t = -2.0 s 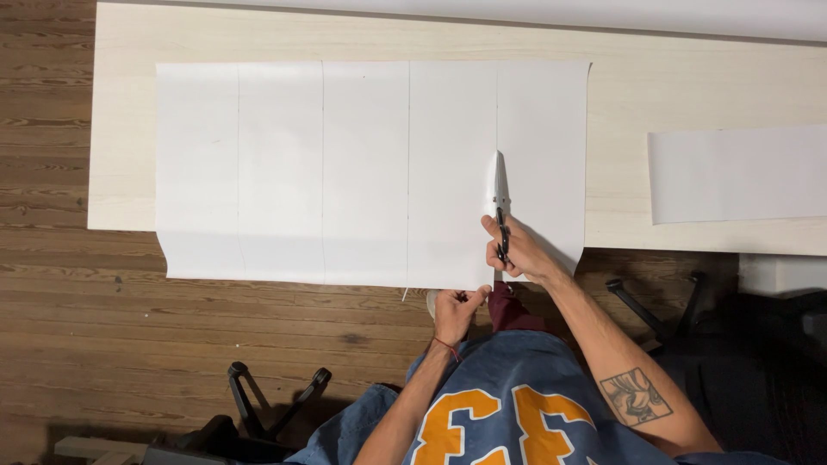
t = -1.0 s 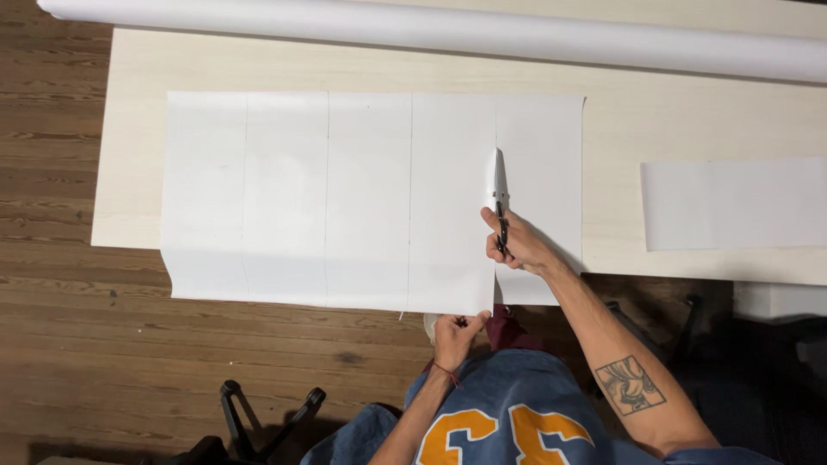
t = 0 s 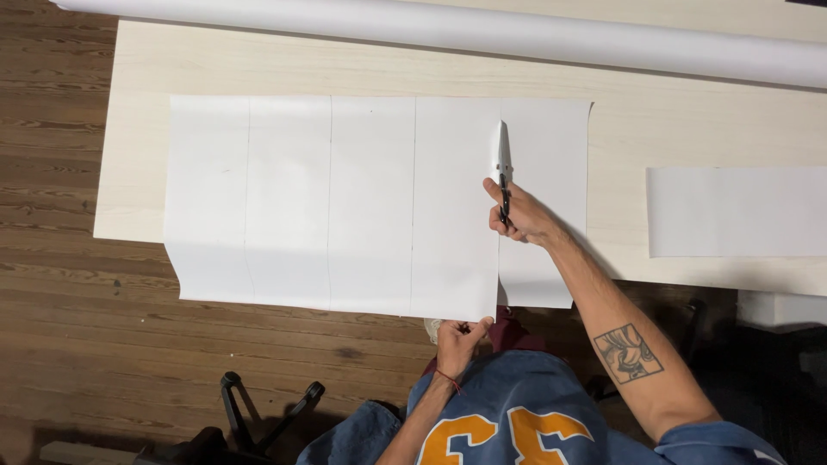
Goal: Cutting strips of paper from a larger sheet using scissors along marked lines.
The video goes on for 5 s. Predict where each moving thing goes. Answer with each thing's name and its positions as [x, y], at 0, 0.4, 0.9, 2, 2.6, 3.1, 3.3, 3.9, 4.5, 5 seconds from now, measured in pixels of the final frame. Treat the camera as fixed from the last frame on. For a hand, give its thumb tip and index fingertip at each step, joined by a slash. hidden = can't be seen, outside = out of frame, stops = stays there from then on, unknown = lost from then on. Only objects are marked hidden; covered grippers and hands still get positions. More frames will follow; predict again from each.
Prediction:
black-handled scissors: [504, 174] [502, 165] [501, 150] [516, 125] [687, 198] outside outside outside outside outside
large white paper sheet with marked lines: [375, 207] [374, 206] [373, 206] [319, 197] [301, 179] stops
white paper strip: hidden hidden hidden [548, 199] [548, 211] [549, 220] [562, 231] [781, 259] [738, 222] [738, 219]
left hand: [490, 318]/[485, 333] [492, 318]/[486, 334] [491, 318]/[485, 333] [393, 281]/[373, 275] [486, 297]/[481, 286] [520, 297]/[514, 287] [544, 304]/[532, 295] [733, 357]/[727, 342] [660, 208]/[636, 190] [668, 273]/[651, 224]
right hand: [484, 178]/[488, 200] [481, 166]/[486, 190] [479, 150]/[485, 182] [499, 132]/[495, 157] unknown

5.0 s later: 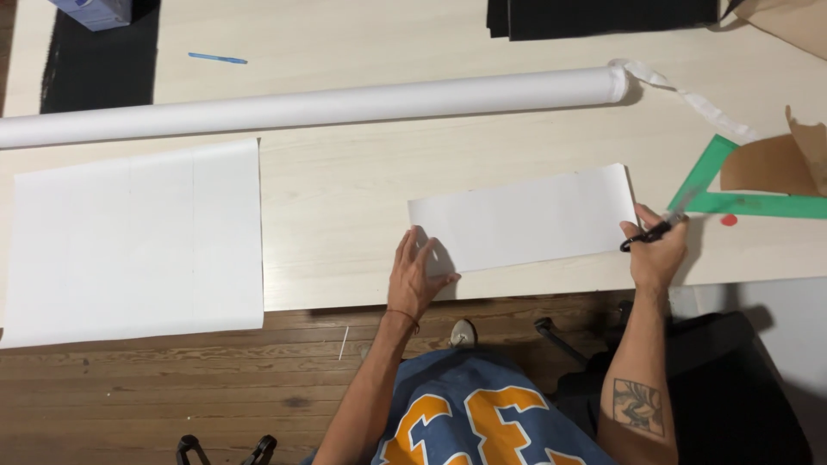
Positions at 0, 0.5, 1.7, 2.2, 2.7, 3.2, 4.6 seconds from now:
black-handled scissors: [669, 220] [659, 210] [681, 239] [453, 266] [224, 382] [236, 388] [227, 376]
large white paper sheet with marked lines: [134, 243] [134, 243] [134, 243] [138, 254] [147, 247] [168, 249] [175, 252]
left hand: [457, 279]/[433, 238] [454, 277]/[429, 237] [328, 285]/[313, 264] [254, 307]/[231, 275] [216, 335]/[216, 361] [239, 330]/[246, 336] [256, 336]/[261, 343]
right hand: [622, 222]/[655, 213] [621, 220]/[651, 215] [672, 218]/[669, 225] [441, 284]/[439, 258] [221, 406]/[224, 414] [218, 410]/[230, 414] [207, 399]/[220, 408]

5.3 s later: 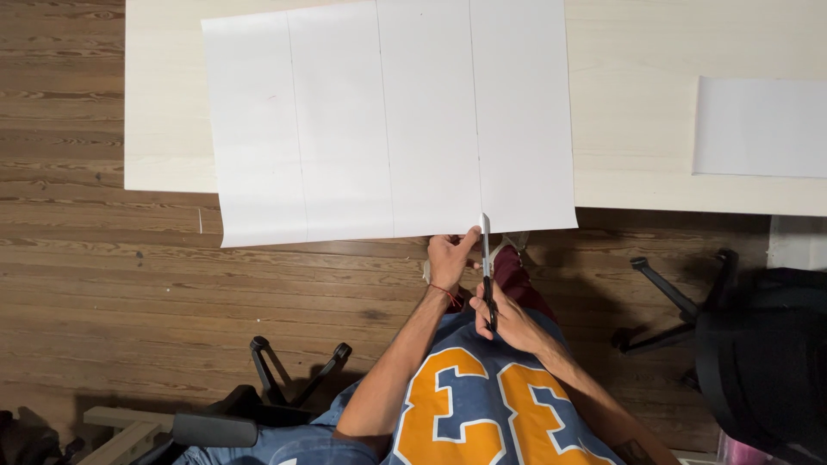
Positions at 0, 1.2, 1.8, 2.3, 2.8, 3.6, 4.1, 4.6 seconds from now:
black-handled scissors: [487, 271] [493, 260] [494, 251] [496, 241] [494, 227] [492, 210] [492, 195] [492, 182]
right hand: [471, 297]/[474, 303] [475, 284]/[480, 292] [476, 273]/[481, 281] [477, 264]/[482, 272] [475, 248]/[481, 260] [473, 227]/[479, 243] [473, 211]/[479, 224] [471, 195]/[476, 210]

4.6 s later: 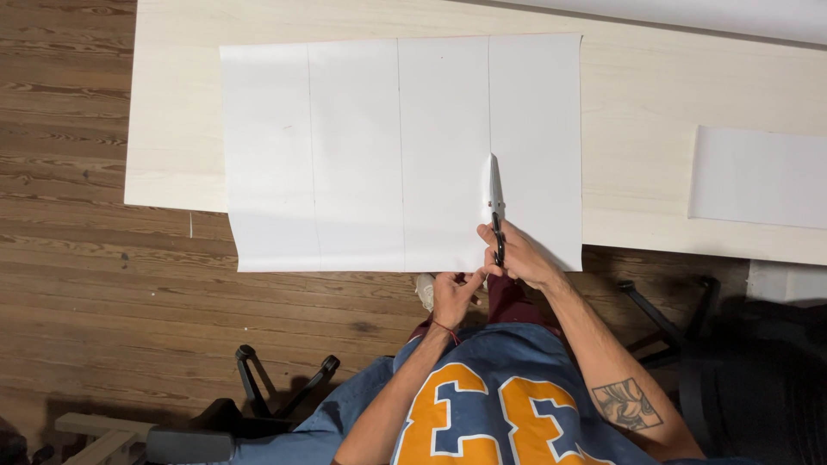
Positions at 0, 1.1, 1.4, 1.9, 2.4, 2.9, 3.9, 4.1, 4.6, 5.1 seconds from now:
black-handled scissors: [498, 211] [496, 197] [496, 196] [498, 197] [497, 212] [492, 208] [491, 187] [491, 179] [491, 162] [489, 148]
left hand: [485, 269]/[478, 281] [509, 276]/[501, 224] [505, 278]/[499, 227] [498, 286]/[499, 235] [503, 278]/[500, 226] [494, 282]/[498, 229] [481, 279]/[495, 233] [479, 279]/[494, 234] [477, 278]/[500, 228] [478, 278]/[501, 228]
right hand: [477, 223]/[480, 236] [482, 200]/[475, 220] [480, 201]/[476, 218] [479, 212]/[479, 228] [477, 217]/[475, 238] [474, 217]/[475, 235] [473, 198]/[474, 215] [472, 192]/[476, 209] [471, 171]/[474, 190] [470, 157]/[474, 176]

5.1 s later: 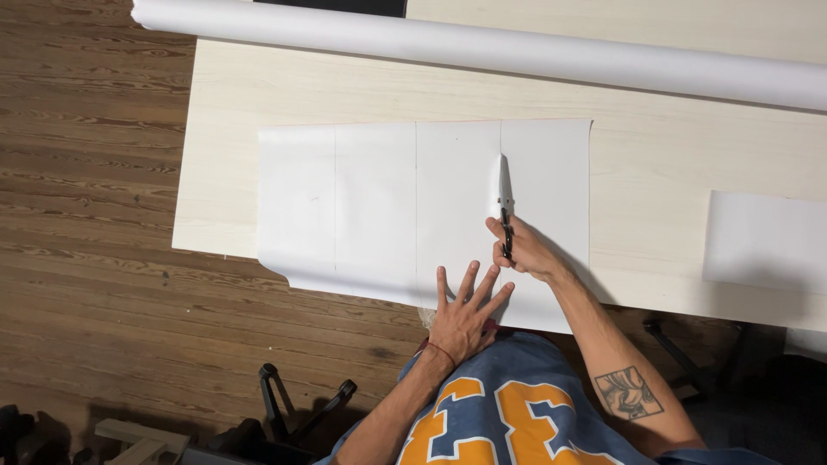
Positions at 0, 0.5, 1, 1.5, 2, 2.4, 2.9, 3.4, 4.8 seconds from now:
black-handled scissors: [505, 208] [506, 191] [506, 176] [531, 162] [616, 242] [645, 282] [735, 235] [780, 272] outside
large white paper sheet with marked lines: [419, 217] [418, 217] [418, 218] [377, 212] [364, 186] stops
white paper strip: hidden hidden hidden [554, 221] [541, 214] [559, 252] [659, 323] [730, 329] [806, 248]
left hand: [492, 330]/[515, 285] [492, 330]/[515, 285] [493, 330]/[515, 285] [500, 329]/[513, 279] [488, 326]/[514, 268] [535, 350]/[544, 340] [670, 422]/[676, 424] [826, 438]/outside [686, 240]/[703, 234]
right hand: [486, 217]/[490, 232] [486, 199]/[492, 216] [487, 183]/[493, 201] [510, 178]/[512, 189] [572, 254]/[586, 256] [599, 278]/[612, 287] [664, 263]/[720, 229] [736, 310]/[783, 283] outside

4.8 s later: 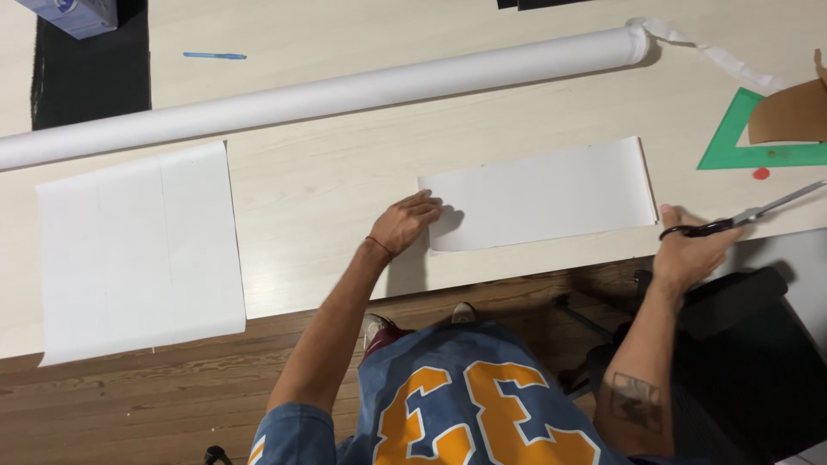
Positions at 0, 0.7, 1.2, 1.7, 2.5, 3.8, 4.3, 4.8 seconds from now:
black-handled scissors: [739, 220] [682, 170] [655, 176] [594, 153] [313, 314] [294, 368] [293, 358] [293, 354]
large white paper sheet with marked lines: [140, 253] [140, 253] [140, 253] [140, 253] [162, 257] [191, 270] [204, 266] [199, 263]
white paper strip: [538, 196] [522, 196] [495, 197] [489, 192] stops
left hand: [433, 220]/[443, 210] [431, 250]/[428, 230] [405, 252]/[406, 234] outside [178, 324]/[187, 342] [260, 320]/[271, 339] [276, 323]/[283, 327] [275, 325]/[283, 330]
right hand: [663, 207]/[729, 213] [621, 197]/[651, 198] [596, 195]/[632, 192] [589, 125]/[571, 143] [308, 328]/[318, 342] [289, 393]/[313, 397] [283, 377]/[302, 384] [284, 378]/[302, 384]

